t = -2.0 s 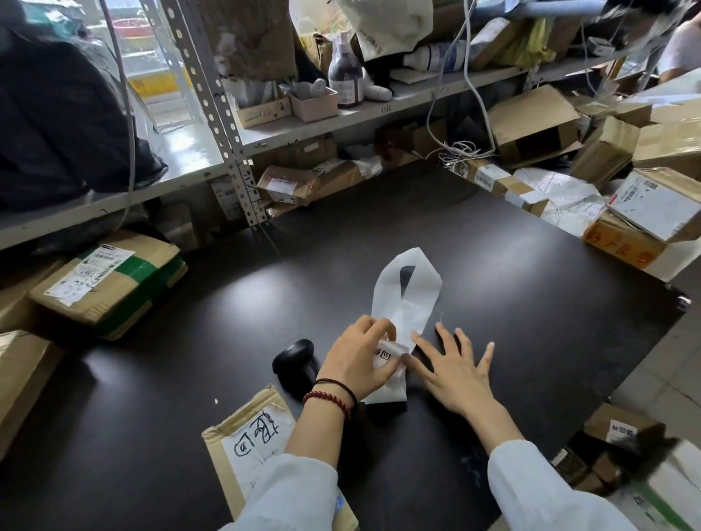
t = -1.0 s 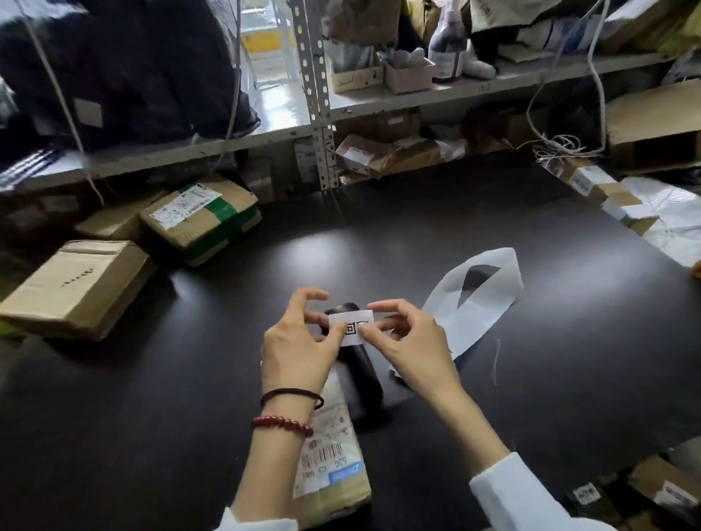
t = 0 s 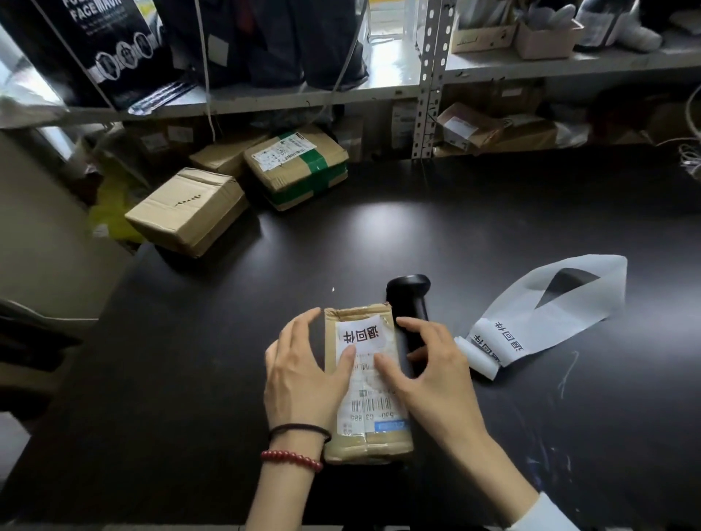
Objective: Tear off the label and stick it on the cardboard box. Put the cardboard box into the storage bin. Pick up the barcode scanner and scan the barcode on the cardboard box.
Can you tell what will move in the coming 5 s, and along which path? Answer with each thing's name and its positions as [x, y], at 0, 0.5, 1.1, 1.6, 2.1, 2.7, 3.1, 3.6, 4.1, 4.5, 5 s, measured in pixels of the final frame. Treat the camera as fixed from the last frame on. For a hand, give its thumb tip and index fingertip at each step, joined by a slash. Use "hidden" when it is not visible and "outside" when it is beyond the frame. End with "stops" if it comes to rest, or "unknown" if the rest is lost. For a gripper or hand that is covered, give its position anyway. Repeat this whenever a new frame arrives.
small narrow cardboard box with blue-marked shipping label: [366, 383] [399, 363] outside outside outside outside outside outside hidden hidden hidden
white sticker with black Chinese characters: [361, 334] [403, 312] outside outside outside outside outside outside hidden hidden hidden
left hand: [351, 344]/[318, 307] [389, 332]/[365, 308] outside outside outside outside outside outside outside outside/[433, 521] [360, 422]/[344, 404]
right hand: [376, 356]/[394, 320] [420, 351]/[403, 357] outside outside outside outside outside outside outside outside/[552, 482] [422, 377]/[438, 357]

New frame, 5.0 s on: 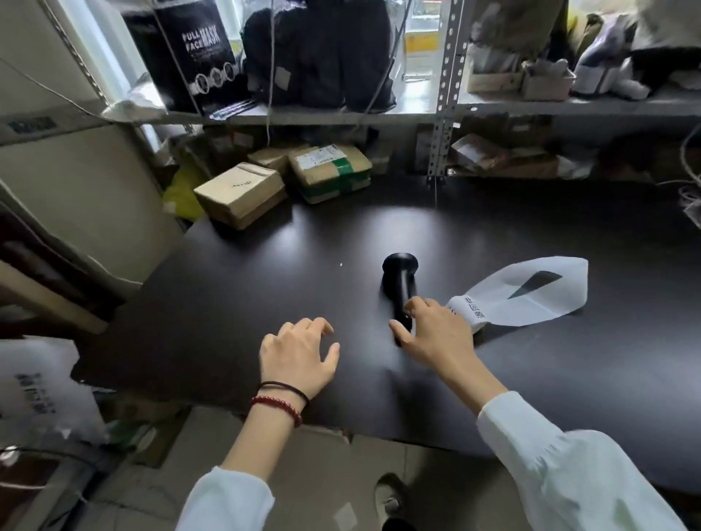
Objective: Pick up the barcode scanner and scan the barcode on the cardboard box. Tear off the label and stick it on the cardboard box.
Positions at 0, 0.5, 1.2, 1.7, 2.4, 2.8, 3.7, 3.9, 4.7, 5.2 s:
plain brown cardboard box with white barcode label: [240, 194] [240, 194] [235, 180] [241, 195] [283, 222] [290, 219] [312, 207] [314, 207] [318, 204] [327, 226]
black handheld barcode scanner: [401, 287] [384, 275] [292, 193] [306, 208] [338, 204] [347, 203] [345, 193] [343, 185] [351, 182] [370, 199]
left hand: [338, 338]/[329, 327] [309, 278]/[302, 271] [252, 203]/[240, 182] [256, 218]/[247, 195] [277, 208]/[272, 196] [288, 209]/[269, 188] [304, 215]/[279, 208] [305, 213]/[282, 207] [309, 210]/[288, 199] [313, 225]/[298, 211]
right hand: [392, 320]/[409, 312] [382, 276]/[399, 272] [284, 200]/[299, 193] [300, 216]/[313, 213] [333, 214]/[342, 212] [344, 214]/[353, 216] [344, 207]/[356, 209] [344, 199]/[355, 201] [356, 202]/[365, 207] [376, 215]/[390, 222]

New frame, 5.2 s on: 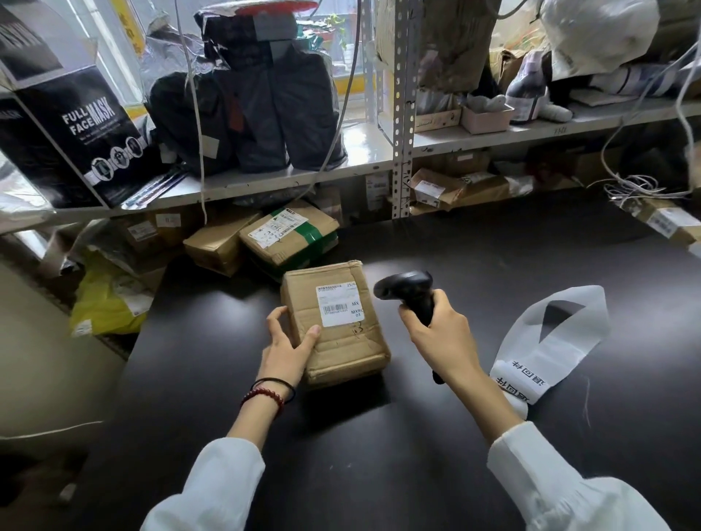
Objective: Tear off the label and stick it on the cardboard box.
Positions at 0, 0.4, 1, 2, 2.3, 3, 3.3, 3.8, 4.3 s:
plain brown cardboard box with white barcode label: [334, 323] [360, 380] [350, 374] stops
black handheld barcode scanner: [416, 301] [420, 343] [416, 361] stops
white strip of labels on backing paper: [545, 348] [545, 348] [541, 346] [507, 345] [508, 345] [500, 345] [506, 346] [499, 345] [499, 345]
white sticker with black Chinese characters: hidden hidden [526, 372] [521, 401] [523, 403] [516, 405] [518, 384] [424, 363] [363, 385]
left hand: [316, 325]/[288, 310] [332, 374]/[306, 355] [493, 366]/[497, 361] [517, 387]/[511, 376] [522, 381]/[516, 374] [521, 378]/[509, 373] [515, 370]/[507, 368] [416, 357]/[414, 347] [361, 392]/[350, 370]
right hand: [403, 303]/[417, 305] [409, 347]/[427, 351] [504, 360]/[534, 342] [500, 397]/[507, 374] [491, 408]/[520, 374] [486, 406]/[506, 370] [481, 409]/[512, 363] [428, 362]/[438, 359] [368, 383]/[382, 357]

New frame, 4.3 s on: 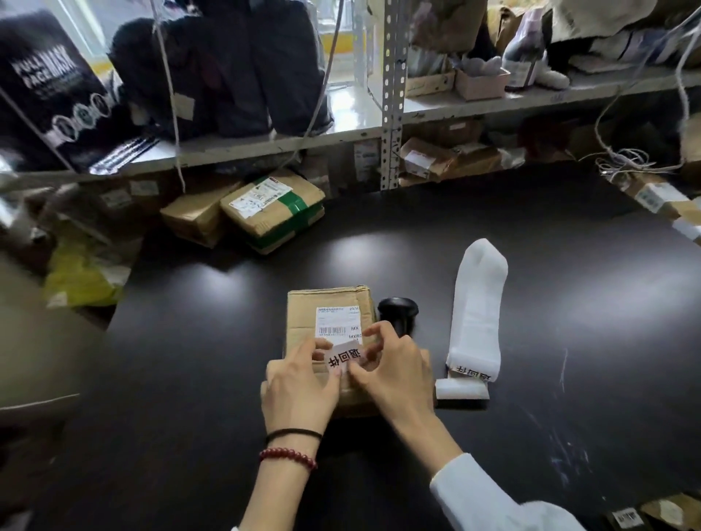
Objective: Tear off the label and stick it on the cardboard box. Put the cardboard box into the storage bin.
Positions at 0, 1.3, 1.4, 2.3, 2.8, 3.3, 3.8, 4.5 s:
plain brown cardboard box with white barcode label: [331, 342] [599, 403] outside outside outside outside outside hidden
white sticker with black Chinese characters: [344, 356] [628, 443] outside outside outside outside outside hidden
left hand: [342, 362]/[331, 341] [547, 419]/[534, 349] [649, 464]/[639, 388] outside outside outside outside [474, 529]/[452, 501]
right hand: [349, 353]/[364, 329] [644, 468]/[682, 432] outside outside outside outside outside [583, 503]/[556, 457]

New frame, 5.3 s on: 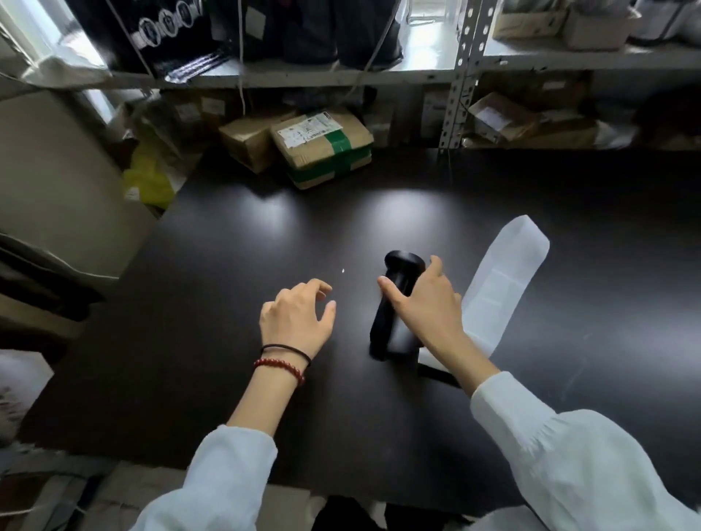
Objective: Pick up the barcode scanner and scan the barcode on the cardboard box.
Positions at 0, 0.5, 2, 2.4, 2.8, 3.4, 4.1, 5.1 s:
cardboard box with green tape: [322, 146] [322, 146] [284, 257] [300, 281] [294, 210] [294, 206] [291, 204] [312, 324]
black handheld barcode scanner: [394, 301] [374, 245] [370, 248] [380, 264] [363, 203] [350, 233] [337, 231] [395, 271]
left hand: [331, 297]/[326, 284] [315, 243]/[313, 227] [298, 255]/[284, 252] [289, 242]/[272, 235] [295, 173]/[272, 160] [302, 171]/[280, 155] [298, 168]/[288, 146] [318, 258]/[314, 259]
right hand: [381, 276]/[430, 259] [364, 244]/[390, 223] [366, 247]/[389, 226] [371, 262]/[395, 239] [350, 205]/[379, 168] [338, 243]/[368, 197] [332, 247]/[359, 189] [385, 270]/[419, 255]

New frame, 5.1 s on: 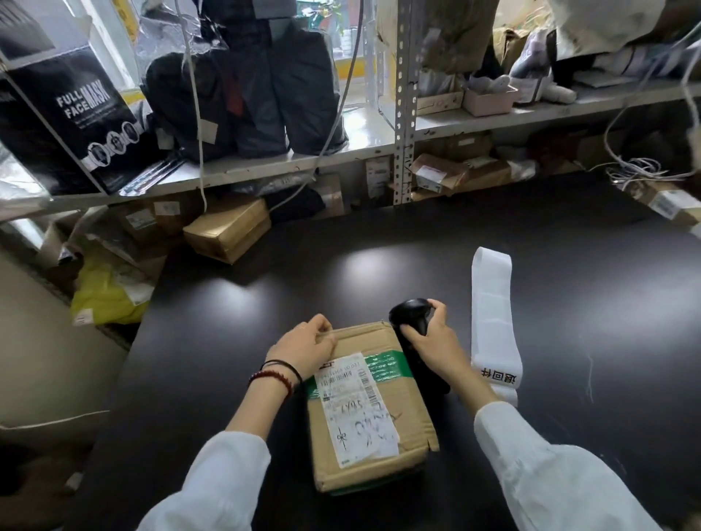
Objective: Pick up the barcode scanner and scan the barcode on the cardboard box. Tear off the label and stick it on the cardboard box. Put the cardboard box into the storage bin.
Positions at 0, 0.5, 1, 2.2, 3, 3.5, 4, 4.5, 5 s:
cardboard box with green tape: [367, 403] [375, 392] [375, 392] [375, 392] [375, 392] [366, 404] [351, 406] outside outside
white sticker with black Chinese characters: [498, 376] [502, 376] [505, 376] [486, 361] [373, 343] [375, 348] [381, 335] outside outside
left hand: [335, 332]/[330, 334] [445, 327]/[445, 320] [502, 384]/[493, 375] [487, 360]/[486, 351] [382, 338]/[369, 329] [351, 359]/[309, 334] [337, 358]/[300, 349] outside/[665, 374] outside
right hand: [403, 326]/[425, 304] [475, 332]/[477, 320] [485, 386]/[502, 354] [473, 366]/[500, 335] [383, 330]/[385, 328] [381, 364]/[395, 345] [386, 369]/[408, 336] outside outside

